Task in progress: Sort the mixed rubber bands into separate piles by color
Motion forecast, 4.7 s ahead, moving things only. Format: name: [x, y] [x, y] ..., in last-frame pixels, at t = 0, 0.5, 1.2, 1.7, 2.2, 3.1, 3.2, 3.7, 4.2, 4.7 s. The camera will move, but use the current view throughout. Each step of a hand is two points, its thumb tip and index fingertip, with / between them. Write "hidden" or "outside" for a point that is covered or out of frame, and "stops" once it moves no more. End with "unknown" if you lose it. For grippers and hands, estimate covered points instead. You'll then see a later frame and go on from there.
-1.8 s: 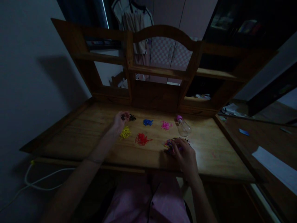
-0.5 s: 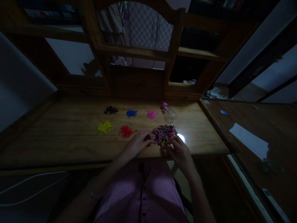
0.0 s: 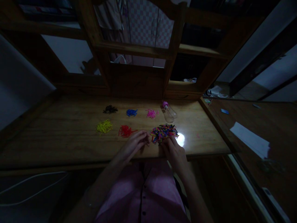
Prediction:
small bunch of black rubber bands: hidden hidden hidden hidden hidden [154, 134] [155, 135] [149, 140] [137, 143] [139, 139]
left hand: [148, 135]/[149, 137] [144, 135]/[143, 140] [158, 137]/[159, 135] [159, 139]/[157, 136] [155, 137]/[156, 136] [152, 130]/[157, 129] [154, 129]/[160, 128] [148, 135]/[149, 134] [143, 133]/[136, 141] [143, 132]/[139, 138]
right hand: [163, 145]/[163, 145] [159, 142]/[160, 141] [169, 138]/[169, 139] [173, 138]/[174, 132] [177, 139]/[177, 134] [174, 139]/[174, 136] [172, 139]/[172, 136] [173, 140]/[171, 138] [169, 142]/[165, 138] [168, 137]/[166, 137]

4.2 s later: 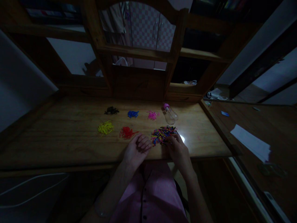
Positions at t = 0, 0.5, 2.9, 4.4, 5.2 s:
small bunch of black rubber bands: hidden hidden hidden [176, 128] [148, 145]
left hand: [144, 135]/[138, 142] [145, 134]/[141, 140] [128, 114]/[133, 111] [150, 137]/[153, 138] [149, 137]/[152, 133]
right hand: [170, 144]/[166, 140] [169, 139]/[168, 139] [193, 141]/[191, 140] [180, 129]/[178, 129] [175, 142]/[170, 135]

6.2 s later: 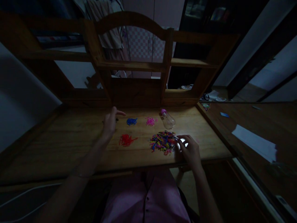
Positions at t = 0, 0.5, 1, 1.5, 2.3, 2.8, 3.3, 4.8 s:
black rubber band: hidden hidden hidden [157, 131] [125, 129] [107, 127] stops
right hand: [180, 140]/[177, 138] [184, 137]/[181, 135] stops

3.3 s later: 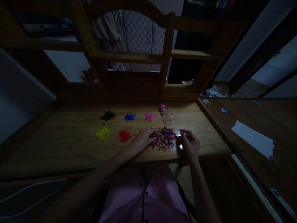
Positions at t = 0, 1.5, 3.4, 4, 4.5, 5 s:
black rubber band: [103, 123] [103, 123] hidden [111, 118] hidden hidden

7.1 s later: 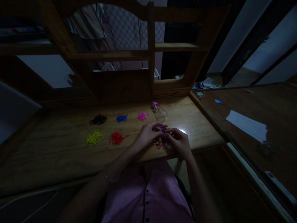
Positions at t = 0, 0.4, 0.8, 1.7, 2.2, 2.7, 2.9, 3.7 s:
left hand: [164, 133]/[165, 125] [162, 132]/[166, 127] [165, 133]/[170, 131] [166, 132]/[166, 129] [164, 128]/[168, 129] [167, 132]/[166, 131] stops

